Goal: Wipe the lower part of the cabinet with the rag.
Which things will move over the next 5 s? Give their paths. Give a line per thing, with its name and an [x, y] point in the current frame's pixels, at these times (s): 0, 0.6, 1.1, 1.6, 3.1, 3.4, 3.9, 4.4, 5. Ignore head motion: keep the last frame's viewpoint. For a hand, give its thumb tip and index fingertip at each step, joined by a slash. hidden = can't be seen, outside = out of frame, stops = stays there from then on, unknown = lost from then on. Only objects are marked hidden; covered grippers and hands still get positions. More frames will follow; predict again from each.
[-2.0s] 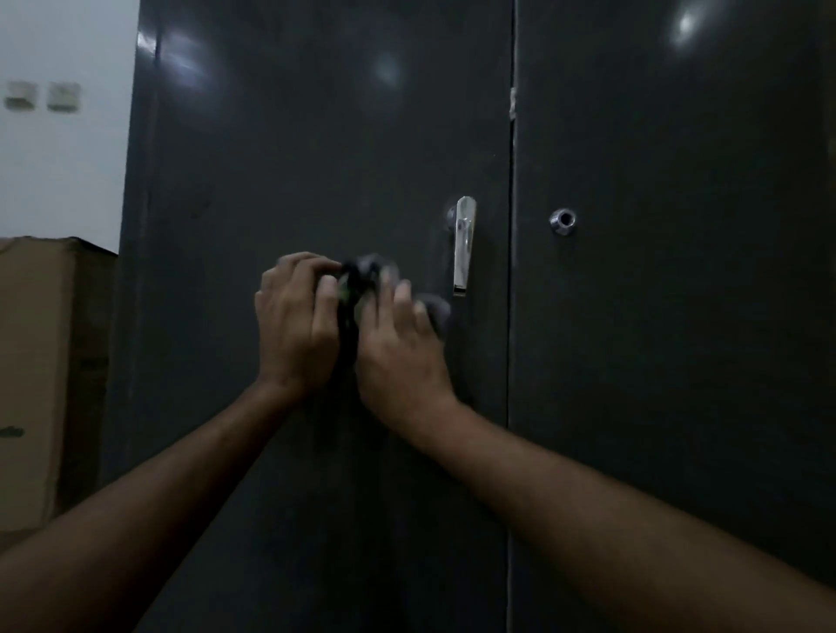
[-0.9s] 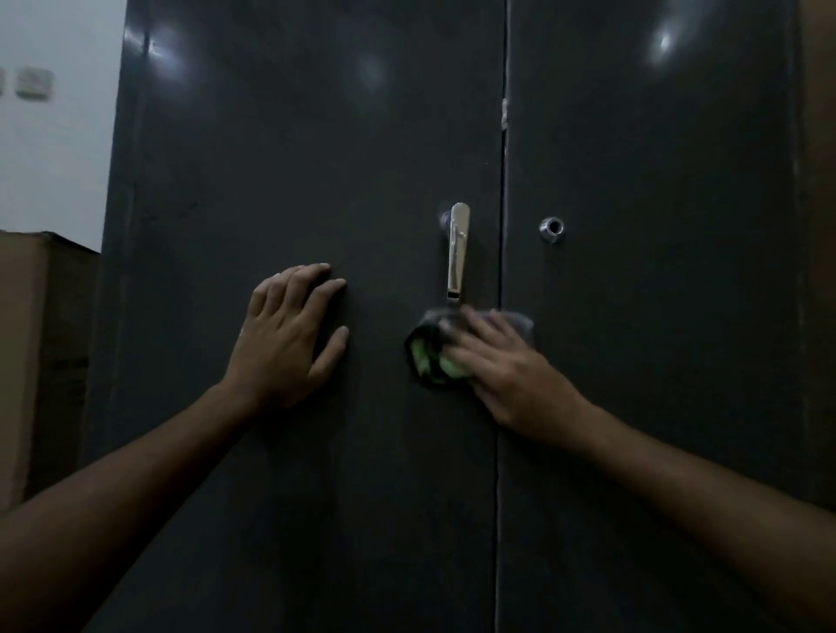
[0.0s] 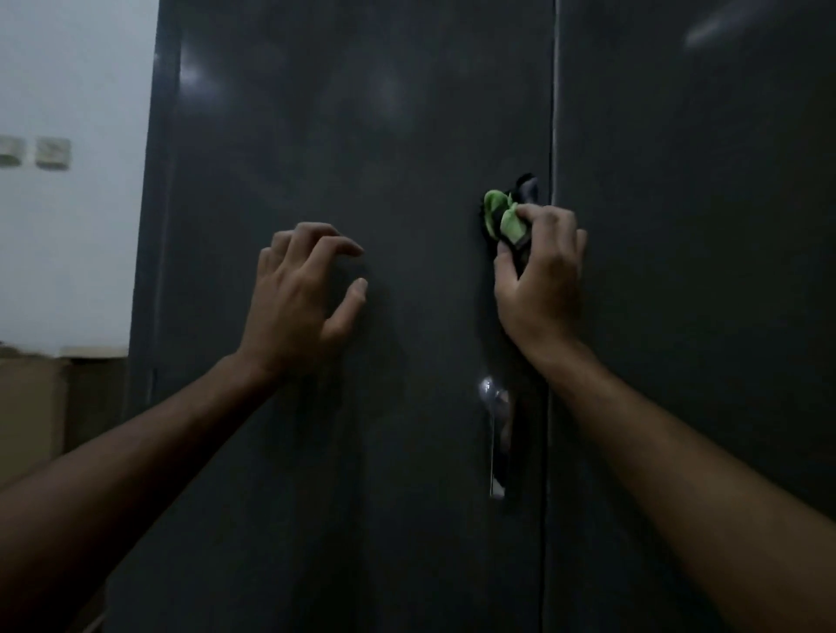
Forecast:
gray and green rag: [513, 222] outside outside outside outside outside [295, 41] outside outside
left hand: [362, 284]/[351, 257] outside outside outside outside outside outside outside outside
right hand: [504, 247]/[518, 214] outside outside outside outside outside [303, 57]/[269, 48] outside outside

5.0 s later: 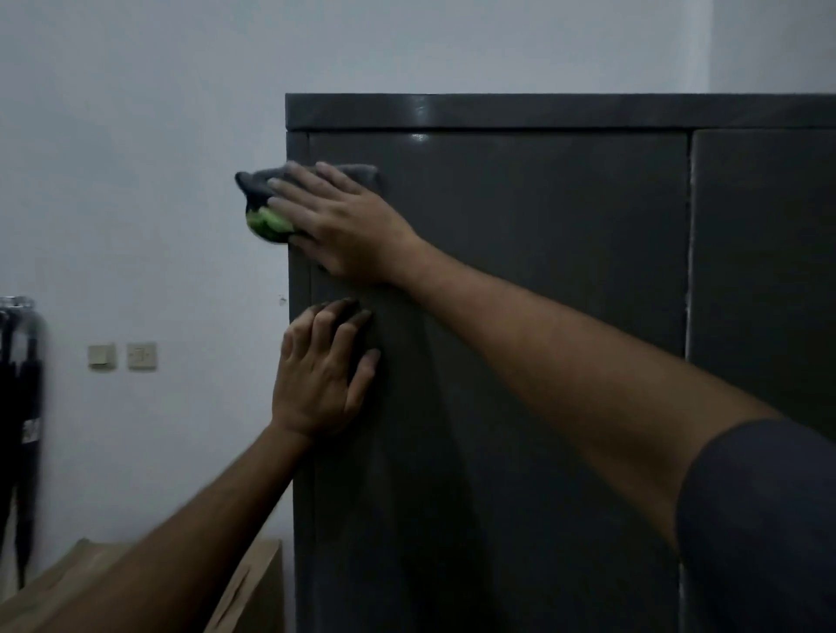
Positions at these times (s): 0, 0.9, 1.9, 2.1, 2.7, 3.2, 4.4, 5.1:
gray and green rag: [295, 198] [488, 300] [607, 172] [800, 135] outside outside outside [815, 201]
left hand: [371, 347]/[357, 310] [376, 351]/[357, 309] [616, 288]/[586, 258] [623, 290]/[590, 258] [735, 280]/[719, 251] [748, 304]/[719, 269] [778, 338]/[754, 290] [780, 335]/[757, 283]
right hand: [298, 238]/[284, 199] [492, 343]/[474, 300] [597, 219]/[579, 177] [774, 168]/[789, 120] outside outside outside [803, 248]/[797, 201]

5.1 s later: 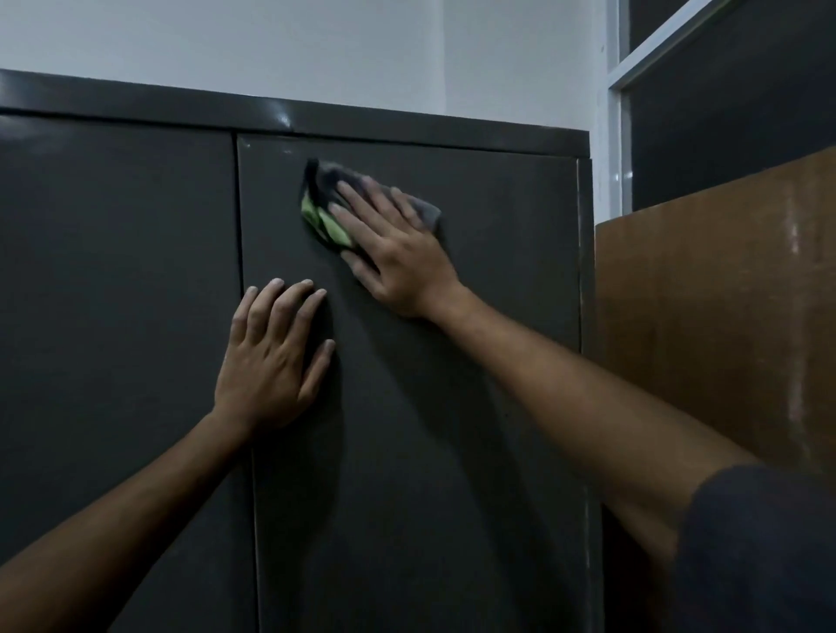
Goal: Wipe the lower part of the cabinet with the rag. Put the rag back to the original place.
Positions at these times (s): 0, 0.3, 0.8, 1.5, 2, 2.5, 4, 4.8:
gray and green rag: [355, 206] [555, 217] [580, 364] [515, 436] [298, 485] [281, 538] outside outside
left hand: [327, 337]/[310, 286] [328, 339]/[309, 286] [321, 342]/[311, 288] [303, 350]/[309, 300] [249, 378]/[269, 338] [200, 417]/[227, 375] outside outside
right hand: [352, 252]/[346, 205] [519, 228]/[556, 202] [549, 387]/[584, 362] [501, 473]/[505, 421] [277, 538]/[266, 486] [318, 574]/[270, 557] outside outside

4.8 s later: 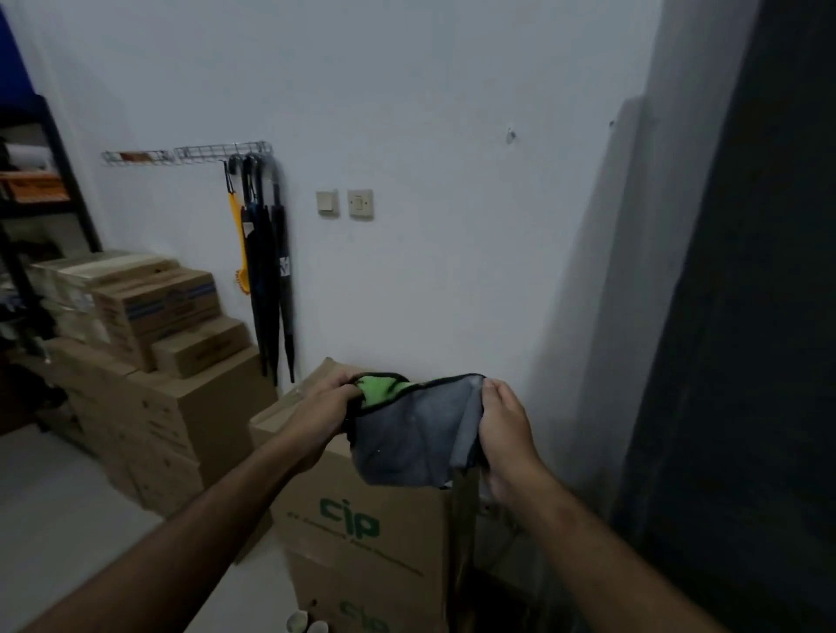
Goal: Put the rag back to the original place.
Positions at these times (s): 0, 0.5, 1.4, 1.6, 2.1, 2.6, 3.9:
gray and green rag: [415, 429] [365, 418] [366, 380] [369, 376] [370, 380] [369, 360] [371, 401]
left hand: [353, 396]/[378, 388] [342, 409]/[350, 399] [352, 361]/[360, 373] [363, 364]/[370, 380] [366, 371]/[365, 355] [367, 347]/[366, 355] [362, 393]/[368, 398]
right hand: [482, 380]/[462, 390] [414, 383]/[413, 381] [402, 362]/[406, 366] [394, 348]/[403, 350] [384, 374]/[397, 363] [385, 343]/[386, 348] [374, 401]/[382, 406]

